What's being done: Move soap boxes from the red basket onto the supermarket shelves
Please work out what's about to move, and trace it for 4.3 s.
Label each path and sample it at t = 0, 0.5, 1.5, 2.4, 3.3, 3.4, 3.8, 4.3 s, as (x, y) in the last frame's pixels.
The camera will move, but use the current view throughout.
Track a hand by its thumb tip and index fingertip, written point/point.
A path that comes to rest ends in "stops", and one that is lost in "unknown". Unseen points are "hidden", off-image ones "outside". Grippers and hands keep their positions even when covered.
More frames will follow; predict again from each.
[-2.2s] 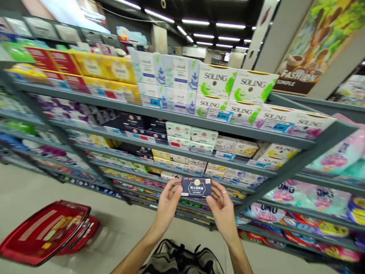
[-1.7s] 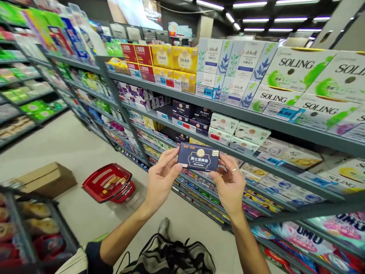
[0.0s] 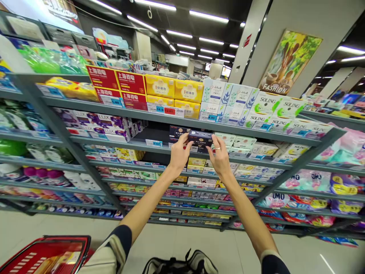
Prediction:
left hand: (193, 142)/(191, 134) (193, 141)/(193, 135) (194, 140)/(193, 129) (163, 148)/(163, 146) (182, 147)/(183, 146) (175, 143)/(176, 141) (173, 137)/(171, 131) (175, 138)/(172, 134)
right hand: (210, 148)/(212, 134) (210, 147)/(210, 136) (209, 143)/(212, 132) (199, 153)/(199, 149) (196, 149)/(196, 148) (199, 148)/(199, 146) (203, 142)/(203, 131) (204, 141)/(205, 131)

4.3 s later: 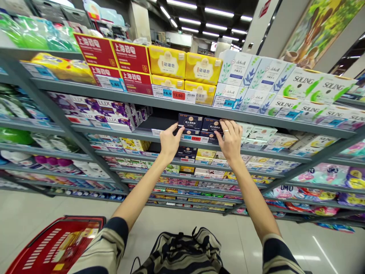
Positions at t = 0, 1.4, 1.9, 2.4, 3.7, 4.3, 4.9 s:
light green OMO soap box: hidden hidden (100, 240) (100, 240) (37, 257) (30, 257) (76, 262)

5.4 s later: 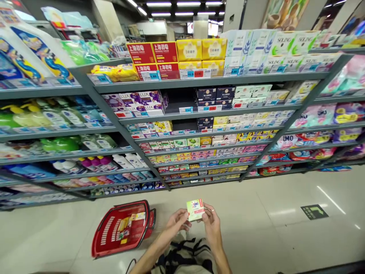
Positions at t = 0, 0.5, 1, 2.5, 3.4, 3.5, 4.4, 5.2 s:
light green OMO soap box: (196, 209) (188, 184) (162, 178) (174, 157) (175, 157) (175, 158) (173, 157) (172, 156)
left hand: (189, 212)/(191, 214) (180, 186)/(179, 181) (146, 175)/(150, 173) (168, 161)/(169, 159) stops
right hand: (203, 212)/(202, 205) (193, 187)/(192, 177) (156, 175)/(159, 170) (173, 160)/(173, 157) (174, 160)/(175, 160) stops

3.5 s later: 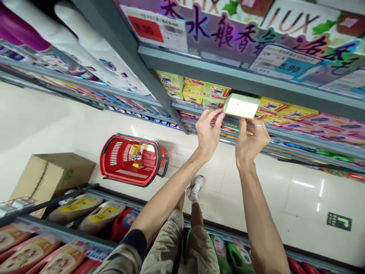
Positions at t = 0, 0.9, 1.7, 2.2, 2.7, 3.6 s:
light green OMO soap box: (241, 106) (243, 102) stops
left hand: (223, 112)/(226, 110) (226, 108)/(227, 108) (226, 103)/(226, 108) (227, 102)/(225, 109) (210, 114)/(210, 110) (207, 95)/(205, 92)
right hand: (245, 119)/(244, 116) (249, 114)/(247, 112) (249, 111)/(245, 114) (250, 110)/(246, 114) (232, 119)/(231, 114) (223, 98)/(221, 94)

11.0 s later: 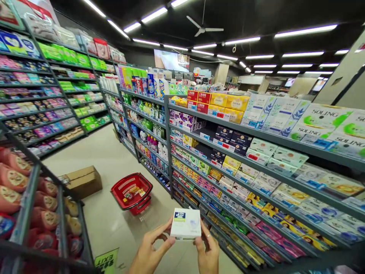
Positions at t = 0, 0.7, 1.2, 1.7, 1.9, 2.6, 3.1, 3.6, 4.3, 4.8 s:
white soap box with blue logo: (186, 224) (169, 192) (143, 179) (146, 185) (151, 193) (193, 234) (179, 226) (169, 220) (196, 226) (232, 245)
left hand: (174, 235)/(175, 216) (157, 193)/(163, 186) (132, 177)/(141, 171) (135, 182)/(144, 178) (140, 189)/(147, 183) (179, 231)/(184, 221) (170, 217)/(176, 214) (163, 213)/(166, 210) (188, 218)/(191, 215) (224, 236)/(223, 230)
right hand: (196, 234)/(198, 217) (176, 200)/(182, 190) (144, 187)/(155, 183) (148, 195)/(158, 189) (153, 204)/(163, 197) (200, 251)/(207, 240) (179, 245)/(190, 241) (170, 233)/(180, 223) (198, 242)/(207, 235) (239, 269)/(246, 256)

